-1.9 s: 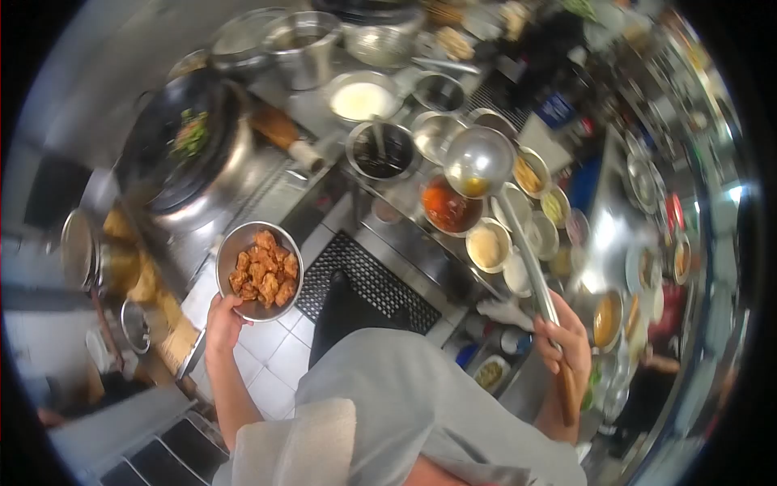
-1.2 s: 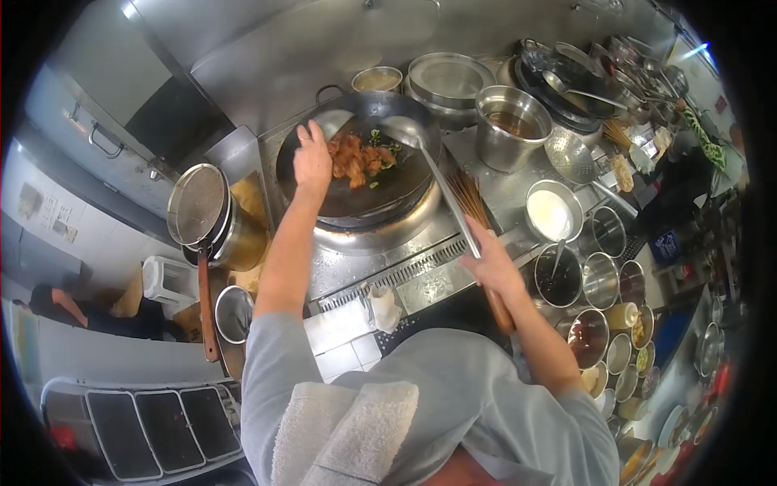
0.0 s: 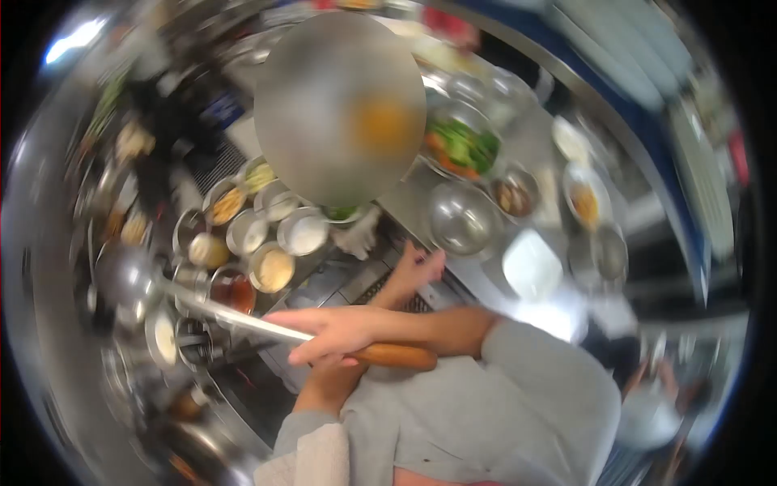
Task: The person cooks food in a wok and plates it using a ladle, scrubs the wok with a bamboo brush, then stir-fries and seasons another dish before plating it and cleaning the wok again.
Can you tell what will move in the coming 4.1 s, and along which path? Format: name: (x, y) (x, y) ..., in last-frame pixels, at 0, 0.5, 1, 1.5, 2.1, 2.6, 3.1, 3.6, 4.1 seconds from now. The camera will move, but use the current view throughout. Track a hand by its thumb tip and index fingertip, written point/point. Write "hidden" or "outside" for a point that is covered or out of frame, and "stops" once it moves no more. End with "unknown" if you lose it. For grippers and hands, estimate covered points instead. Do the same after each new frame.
long steel ladle with wooden handle: (249, 322) (154, 458) (165, 459) (153, 449) (166, 450) (169, 454) (171, 455) (162, 449) (169, 460)
white cloth: (269, 469) (266, 469) (245, 477) outside (214, 471) (217, 475) (217, 481) (218, 477) (213, 474)
fried chicken pieces: (191, 473) (191, 473) (191, 473) outside (185, 482) (185, 480) outside stops
left hand: (436, 255)/(436, 246) (266, 474)/outside outside/(228, 479) outside (204, 475)/(200, 469) (206, 482)/(205, 479) outside/(201, 483) (202, 483)/(201, 479) (202, 481)/(200, 475)
right hand: (298, 365)/(260, 324) (163, 459)/(161, 455) (176, 461)/(166, 456) (149, 420)/(140, 432) (171, 431)/(163, 443) (174, 438)/(164, 451) (172, 436)/(163, 447) (158, 429)/(153, 441) (171, 447)/(162, 455)

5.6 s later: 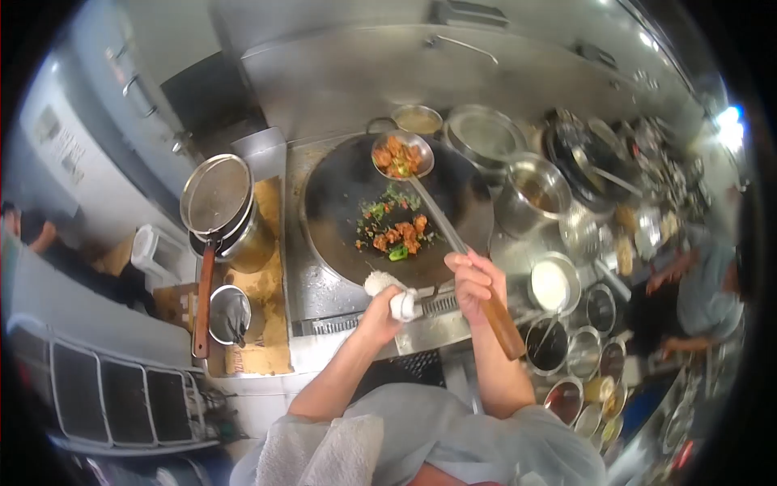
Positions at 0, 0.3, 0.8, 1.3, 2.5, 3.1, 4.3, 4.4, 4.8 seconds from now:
long steel ladle with wooden handle: (447, 231) (473, 376) outside outside outside outside outside outside outside
large black wok: (398, 213) (412, 219) (429, 257) (395, 446) outside outside outside outside outside
white cloth: (392, 295) (367, 286) (367, 278) (289, 446) outside outside stops
fried chicken pieces: (397, 158) (479, 232) outside outside stops
left hand: (396, 286)/(405, 286) (372, 273)/(383, 275) (373, 262)/(381, 265) (295, 443)/(313, 449) outside outside outside stops
right hand: (476, 254)/(458, 239) (463, 415)/(461, 390) outside outside outside outside outside outside outside

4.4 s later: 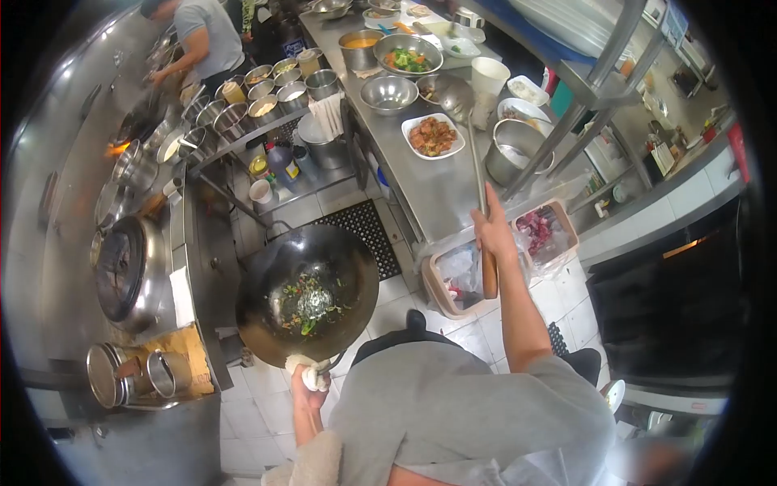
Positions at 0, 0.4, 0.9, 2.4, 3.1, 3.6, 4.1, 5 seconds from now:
long steel ladle with wooden handle: (478, 182) (368, 284) (356, 335) (332, 128) (410, 95) (428, 115) (459, 130) (86, 204)
large black wok: (307, 296) (300, 294) (308, 299) (313, 97) (321, 92) (332, 88) (296, 84) (113, 252)
white cloth: (306, 371) (316, 375) (306, 368) (304, 170) (319, 161) (341, 166) (282, 149) (127, 258)
left hand: (307, 364)/(314, 362) (317, 371)/(323, 367) (300, 357)/(310, 358) (312, 170)/(315, 165) (328, 160)/(330, 153) (349, 163)/(350, 156) (284, 143)/(289, 144) (120, 257)/(124, 250)
right hand: (474, 213)/(487, 184) (402, 320)/(392, 290) (397, 350)/(379, 340) (380, 168)/(371, 142) (449, 146)/(439, 117) (463, 167)/(456, 139) (499, 190)/(495, 155) (106, 222)/(96, 202)

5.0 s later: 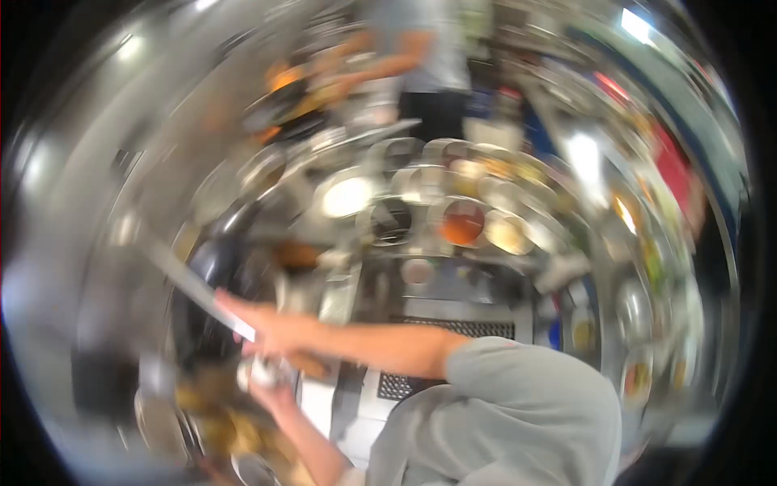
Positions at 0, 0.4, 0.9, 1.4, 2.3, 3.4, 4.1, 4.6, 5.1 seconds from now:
long steel ladle with wooden handle: (200, 292) (183, 233) (213, 205) (199, 208) (215, 195) (207, 363) (206, 359) (225, 377) (229, 380)
white cloth: (261, 372) (244, 348) (289, 419) (316, 412) (242, 309) (202, 391) (209, 376) (277, 404) (284, 404)
bamboo wok brush: (306, 256) (306, 256) (306, 256) (306, 256) (306, 256) (298, 258) (209, 311) (155, 233) (212, 271)
left hand: (247, 365)/(255, 353) (238, 342)/(241, 336) (273, 429)/(276, 405) (311, 408)/(311, 399) (254, 307)/(230, 310) (195, 395)/(205, 373) (202, 380)/(201, 360) (285, 411)/(263, 403) (295, 404)/(272, 403)
right hand: (248, 352)/(224, 294) (194, 247)/(194, 243) (229, 220)/(225, 209) (207, 189)/(204, 194) (219, 188)/(220, 189) (323, 271)/(322, 250) (222, 288)/(203, 289) (181, 236)/(168, 219) (232, 254)/(214, 248)

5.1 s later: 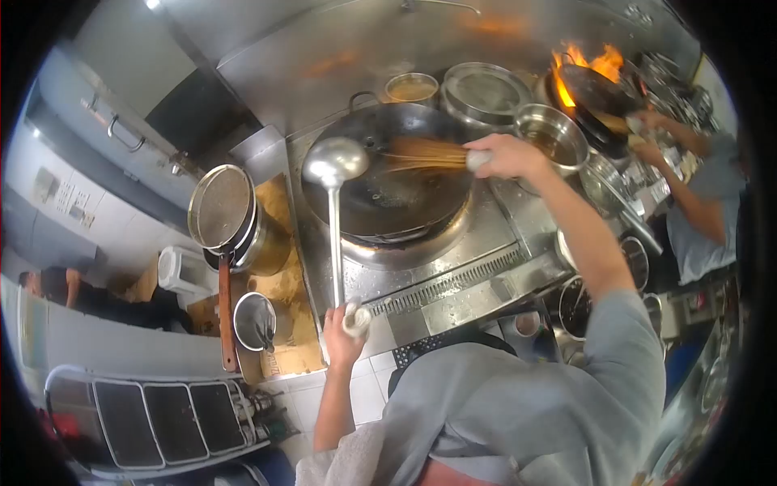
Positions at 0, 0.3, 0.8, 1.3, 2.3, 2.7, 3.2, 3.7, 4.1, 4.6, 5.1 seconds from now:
long steel ladle with wooden handle: (336, 249) (322, 334) (340, 336) (333, 315) stops
large black wok: (388, 170) (388, 170) (388, 170) (388, 170) (379, 170) (343, 165) (349, 159) (347, 161) (356, 157) (359, 157) (380, 172)
white cloth: (356, 320) (362, 391) (361, 382) (367, 317) (366, 253) (354, 264) (363, 282) (355, 277) (345, 273) (352, 273) (392, 256)
bamboo wok brush: (435, 156) (382, 184) (422, 129) (371, 180) (430, 178) (480, 211) (422, 223) (439, 178) (456, 206) (458, 152) (507, 228)
left hand: (362, 328)/(347, 308) (372, 392)/(352, 380) (370, 388)/(354, 377) (363, 312)/(372, 299) (373, 250)/(372, 244) (354, 258)/(350, 248) (375, 280)/(359, 268) (367, 278)/(347, 263) (358, 275)/(337, 259) (365, 276)/(347, 260) (391, 244)/(390, 238)
right hand: (479, 177)/(465, 146) (423, 181)/(409, 172) (446, 142)/(441, 132) (402, 190)/(392, 173) (471, 210)/(461, 180) (495, 264)/(505, 230) (487, 236)/(451, 213) (496, 205)/(461, 175) (504, 218)/(474, 197) (517, 184)/(487, 159) (521, 269)/(530, 242)

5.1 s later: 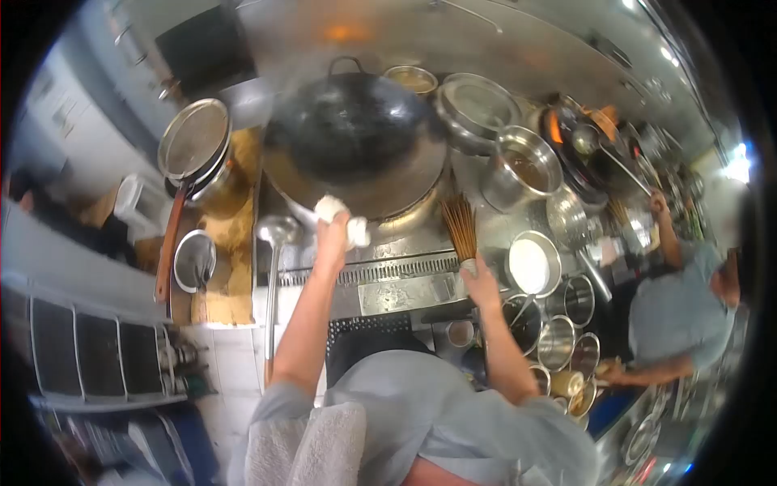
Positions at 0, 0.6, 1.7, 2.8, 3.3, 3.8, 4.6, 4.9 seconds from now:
long steel ladle with wooden handle: (272, 298) (262, 313) (567, 217) (438, 167) (409, 230) (411, 253) (415, 307) (415, 307)
white cloth: (342, 221) (335, 267) (269, 297) (265, 309) stops
steel bowl of sliced meat: hidden hidden hidden hidden outside outside outside (367, 224)
left hand: (344, 212)/(345, 206) (334, 255)/(344, 249) (281, 303)/(264, 288) (374, 226)/(365, 204) (357, 214)/(354, 206) (502, 410)/(500, 403) outside/(456, 478) (326, 252)/(343, 230)
right hand: (465, 272)/(481, 250) (288, 368)/(278, 354) (555, 226)/(557, 230) (441, 201)/(440, 176) (398, 249)/(441, 214) outside outside (440, 261)/(455, 245)

